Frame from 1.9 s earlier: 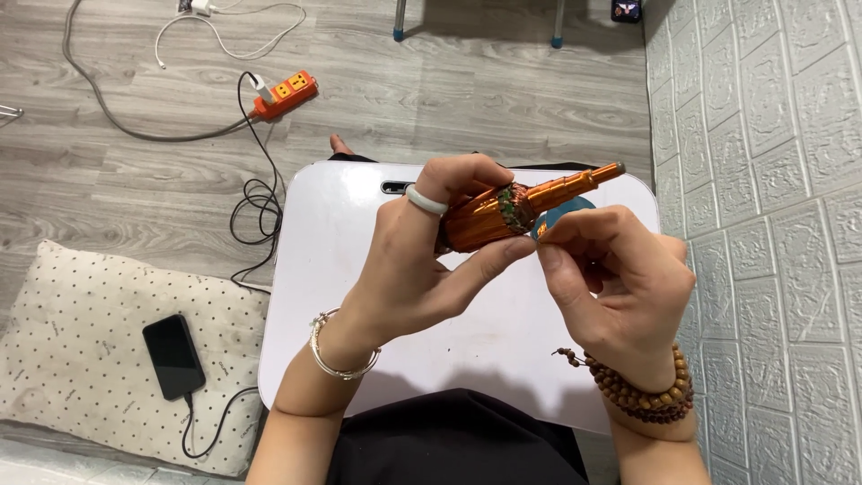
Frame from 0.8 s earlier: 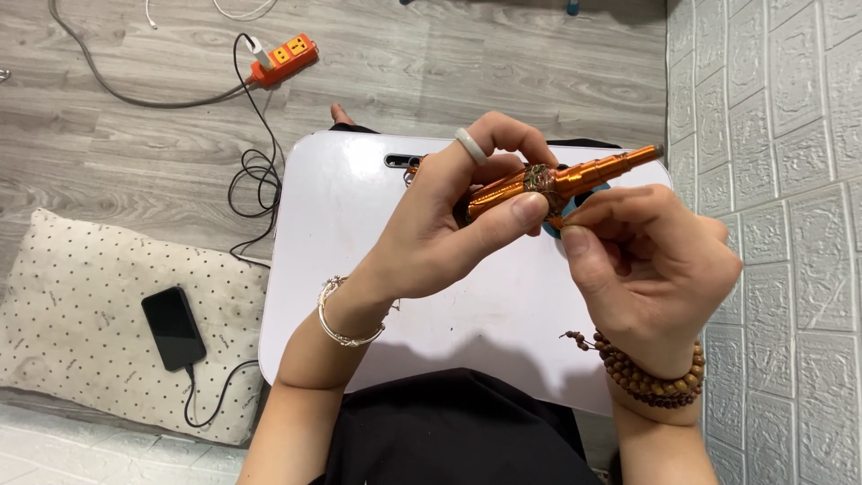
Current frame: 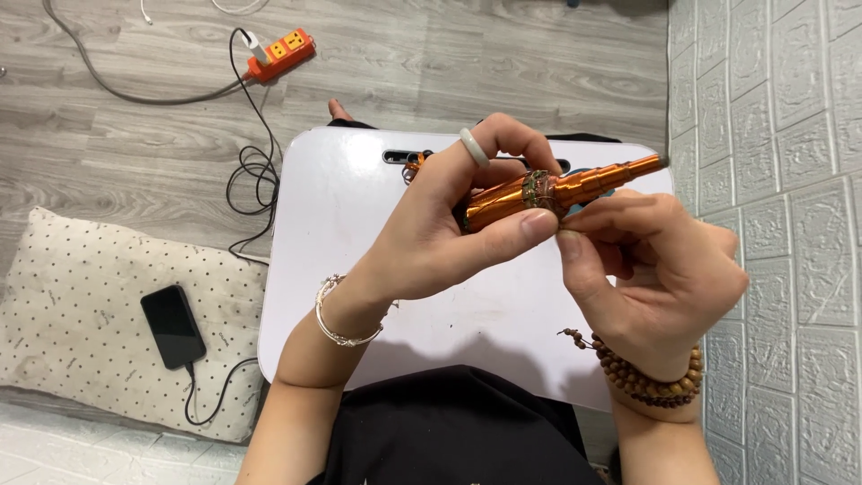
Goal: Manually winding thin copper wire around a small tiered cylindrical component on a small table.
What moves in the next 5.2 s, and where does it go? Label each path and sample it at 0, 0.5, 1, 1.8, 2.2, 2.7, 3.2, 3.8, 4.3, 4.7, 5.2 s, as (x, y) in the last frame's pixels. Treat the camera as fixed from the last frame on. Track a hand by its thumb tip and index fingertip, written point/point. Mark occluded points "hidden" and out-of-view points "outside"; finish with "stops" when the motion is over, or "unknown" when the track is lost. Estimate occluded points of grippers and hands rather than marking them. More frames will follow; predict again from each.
tiered copper-wound cylindrical component: (550, 193) (545, 190) (539, 186) (538, 187) (541, 192) (546, 206) (551, 185) (543, 176) (540, 169) (540, 165) (542, 160)
left hand: (549, 228)/(550, 174) (542, 226)/(544, 173) (543, 221)/(540, 170) (537, 219)/(537, 168) (537, 227)/(543, 177) (534, 232)/(550, 187) (530, 187)/(572, 159) (518, 170)/(568, 146) (541, 210)/(549, 130) (538, 194)/(552, 134) (537, 187)/(550, 127)
right hand: (564, 236)/(590, 226) (551, 235)/(571, 234) (548, 240)/(567, 231) (553, 235)/(576, 230) (555, 235)/(582, 229) (560, 234)/(591, 220) (563, 219)/(595, 196) (555, 211)/(583, 195) (544, 208)/(570, 189) (548, 208)/(567, 185) (555, 210)/(570, 191)

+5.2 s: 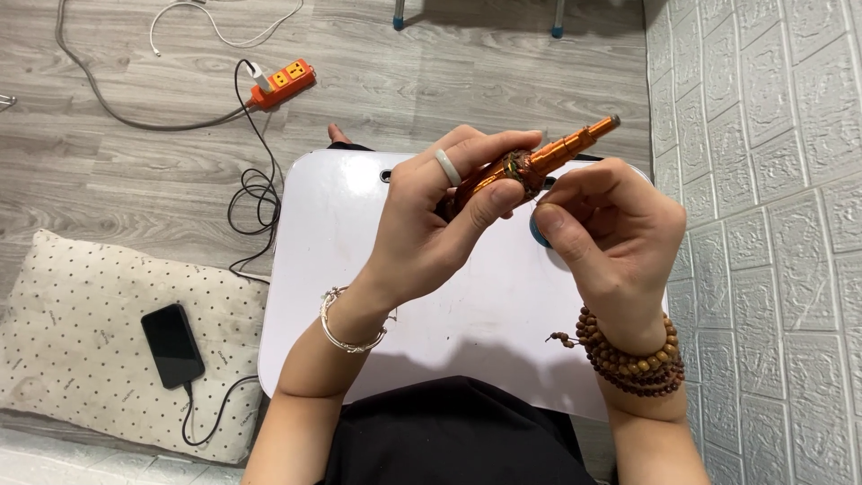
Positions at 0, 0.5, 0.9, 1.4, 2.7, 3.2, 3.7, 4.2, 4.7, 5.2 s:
tiered copper-wound cylindrical component: (528, 168) (530, 173) (525, 183) (526, 193) (518, 211) (519, 213) (521, 206) (520, 207) (523, 209) (514, 214)
left hand: (524, 193)/(534, 138) (519, 190)/(540, 133) (494, 187)/(542, 143) (501, 212)/(544, 155) (497, 251)/(538, 194) (504, 257)/(536, 198) (512, 238)/(542, 192) (508, 230)/(543, 193) (503, 241)/(544, 193) (501, 258)/(539, 208)
right hand: (542, 215)/(555, 198) (538, 218)/(555, 205) (539, 221)/(556, 206) (540, 229)/(555, 200) (533, 243)/(548, 222) (535, 243)/(549, 214) (536, 246)/(561, 224) (542, 253)/(561, 228) (543, 247)/(562, 225) (534, 248)/(556, 226)

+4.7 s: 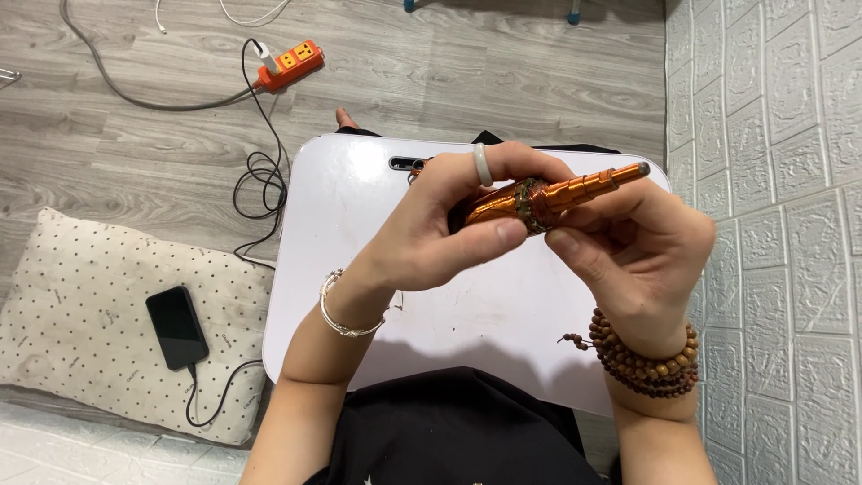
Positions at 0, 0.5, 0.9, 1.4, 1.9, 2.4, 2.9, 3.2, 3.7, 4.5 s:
tiered copper-wound cylindrical component: (540, 202) (530, 207) (534, 201) (545, 188) (538, 180) (542, 179) (529, 189) (520, 190) (534, 206) (539, 222)
thin wire strand: hidden hidden hidden hidden (577, 216) (600, 211) (630, 188) (682, 153) hidden hidden
left hand: (518, 235)/(563, 186) (514, 252)/(556, 201) (511, 245)/(564, 180) (533, 229)/(563, 158) (530, 222)/(550, 139) (533, 219)/(549, 139) (515, 227)/(520, 163) (509, 224)/(510, 167) (526, 239)/(529, 208) (524, 261)/(532, 219)
right hand: (556, 242)/(577, 219) (546, 242)/(570, 219) (550, 237)/(574, 217) (556, 226)/(575, 207) (583, 224)/(607, 220) (602, 222)/(630, 218) (637, 199)/(665, 203) (712, 177)/(734, 181) (636, 204)/(638, 146) (532, 234)/(548, 223)

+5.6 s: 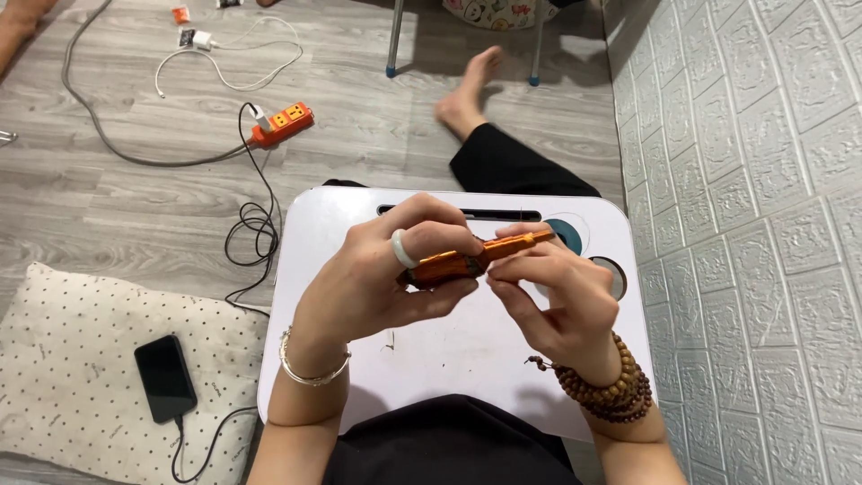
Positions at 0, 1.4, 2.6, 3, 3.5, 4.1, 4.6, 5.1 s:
tiered copper-wound cylindrical component: (481, 256) (478, 224) (470, 289) (459, 289) (458, 292) (485, 296) (496, 282) (501, 278)
left hand: (471, 297)/(472, 253) (478, 257)/(463, 206) (462, 313)/(470, 281) (459, 320)/(460, 276) (459, 327)/(458, 280) (480, 325)/(487, 294) (482, 318)/(480, 299) (485, 312)/(485, 294)
right hand: (488, 287)/(499, 279) (493, 263)/(498, 257) (478, 320)/(484, 315) (489, 327)/(495, 323) (502, 321)/(498, 304) (499, 328)/(507, 316) (495, 334)/(507, 320) (487, 334)/(496, 332)

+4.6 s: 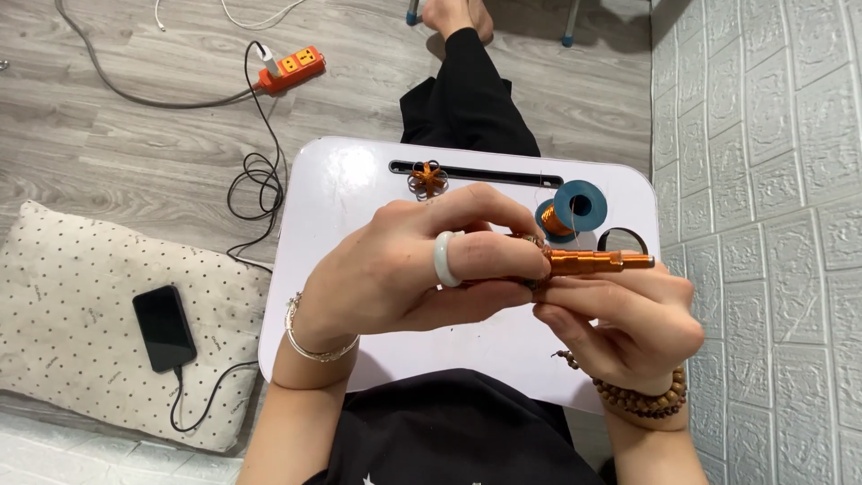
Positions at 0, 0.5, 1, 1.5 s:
left hand: (527, 298)/(533, 279) (532, 293)/(538, 274) (533, 301)/(539, 247) (536, 305)/(556, 256)
right hand: (529, 316)/(544, 303) (524, 315)/(534, 314) (515, 321)/(527, 315) (529, 328)/(543, 318)

